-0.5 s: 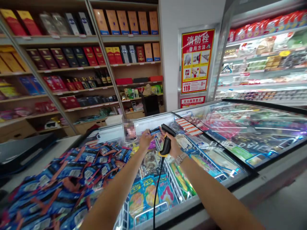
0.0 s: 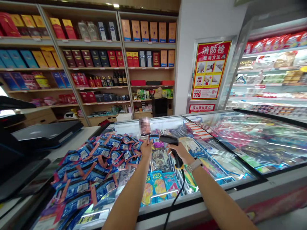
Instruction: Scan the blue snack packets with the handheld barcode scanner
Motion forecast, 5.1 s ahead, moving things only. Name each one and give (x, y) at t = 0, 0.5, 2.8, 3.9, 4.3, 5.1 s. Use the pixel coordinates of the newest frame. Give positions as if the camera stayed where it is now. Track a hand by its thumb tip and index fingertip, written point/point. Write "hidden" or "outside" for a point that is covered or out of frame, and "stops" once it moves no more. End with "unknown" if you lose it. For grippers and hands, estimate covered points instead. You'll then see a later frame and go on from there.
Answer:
black and yellow barcode scanner: (172, 146) (170, 146) (180, 152) (180, 151) (180, 153) (177, 154)
right hand: (168, 145)/(168, 147) (166, 148)/(169, 154) (174, 145)/(175, 149) (175, 147)/(176, 148) (175, 148)/(176, 149) unknown

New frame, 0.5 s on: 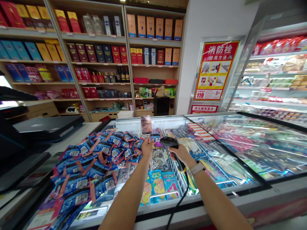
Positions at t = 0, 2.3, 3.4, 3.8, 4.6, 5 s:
black and yellow barcode scanner: (172, 146) (181, 153) (181, 152) (181, 154) (178, 155) (177, 156)
right hand: (167, 148)/(170, 154) (175, 146)/(176, 149) (177, 148)/(177, 148) (176, 149)/(177, 150) unknown

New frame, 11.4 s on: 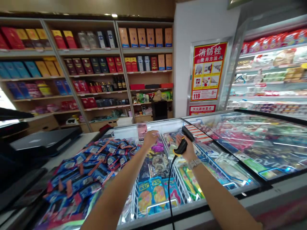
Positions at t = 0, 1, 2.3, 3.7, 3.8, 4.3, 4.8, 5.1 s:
black and yellow barcode scanner: (184, 142) (162, 155) (168, 149) (199, 144) (201, 143) (197, 142) (142, 154) (135, 157)
blue snack packet: hidden (153, 146) (157, 150) (186, 139) (189, 138) (186, 138) (190, 144) (190, 144)
left hand: (158, 135)/(158, 132) (153, 144)/(149, 145) (154, 150)/(153, 152) unknown
right hand: (183, 136)/(182, 136) (154, 151)/(159, 150) (162, 146)/(166, 145) (197, 137)/(197, 138) (200, 137)/(199, 138) (195, 136)/(195, 136) (140, 147)/(140, 147) (131, 149)/(129, 149)

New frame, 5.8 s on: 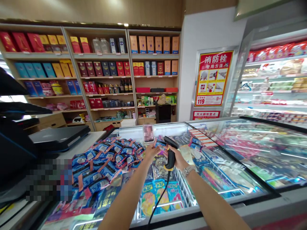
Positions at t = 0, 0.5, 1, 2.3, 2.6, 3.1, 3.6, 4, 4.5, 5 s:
black and yellow barcode scanner: (171, 153) (174, 152) (170, 152) (202, 146) (201, 145) (162, 151) (140, 159) (149, 153) (180, 151) (176, 149)
blue snack packet: (161, 145) (162, 147) (153, 145) (190, 140) stops
blue snack packet: hidden hidden hidden hidden hidden hidden (126, 153) (134, 149) (166, 144) (160, 142)
left hand: (162, 145)/(158, 147) (162, 149)/(158, 152) (154, 146)/(152, 151) (186, 140)/(185, 138) (186, 139)/(185, 136) (139, 143)/(141, 140) (129, 151)/(129, 149) (134, 148)/(134, 143) (165, 146)/(162, 149) (160, 145)/(159, 149)
right hand: (168, 146)/(168, 146) (171, 145)/(173, 145) (167, 154)/(170, 155) (203, 140)/(202, 141) (202, 139)/(201, 140) (160, 145)/(160, 144) (135, 152)/(134, 154) (146, 146)/(144, 145) (178, 144)/(176, 143) (173, 153)/(176, 159)

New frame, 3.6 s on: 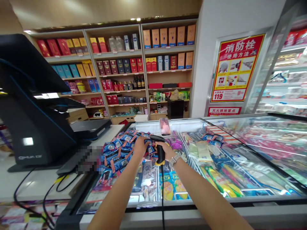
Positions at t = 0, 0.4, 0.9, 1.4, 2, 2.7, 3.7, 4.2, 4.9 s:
black and yellow barcode scanner: (160, 149) (168, 144) (199, 144) (195, 142) (197, 144) (198, 143) (217, 143) (165, 154) (196, 145)
blue snack packet: (148, 143) (155, 139) (185, 137) (178, 135) (178, 134) (179, 135) (211, 133) (209, 138) hidden
blue snack packet: hidden hidden hidden hidden hidden hidden hidden (151, 146) (184, 141)
left hand: (148, 142)/(148, 140) (153, 139)/(153, 134) (182, 139)/(179, 142) (177, 138)/(176, 141) (177, 138)/(176, 141) (175, 139)/(176, 142) (191, 136)/(192, 134) (149, 145)/(150, 146) (184, 139)/(180, 142)
right hand: (155, 143)/(154, 144) (165, 138)/(164, 137) (196, 138)/(195, 136) (192, 146)/(195, 151) (194, 147)/(197, 152) (196, 146)/(196, 148) (215, 137)/(216, 138) (158, 150)/(158, 151) (189, 141)/(193, 142)

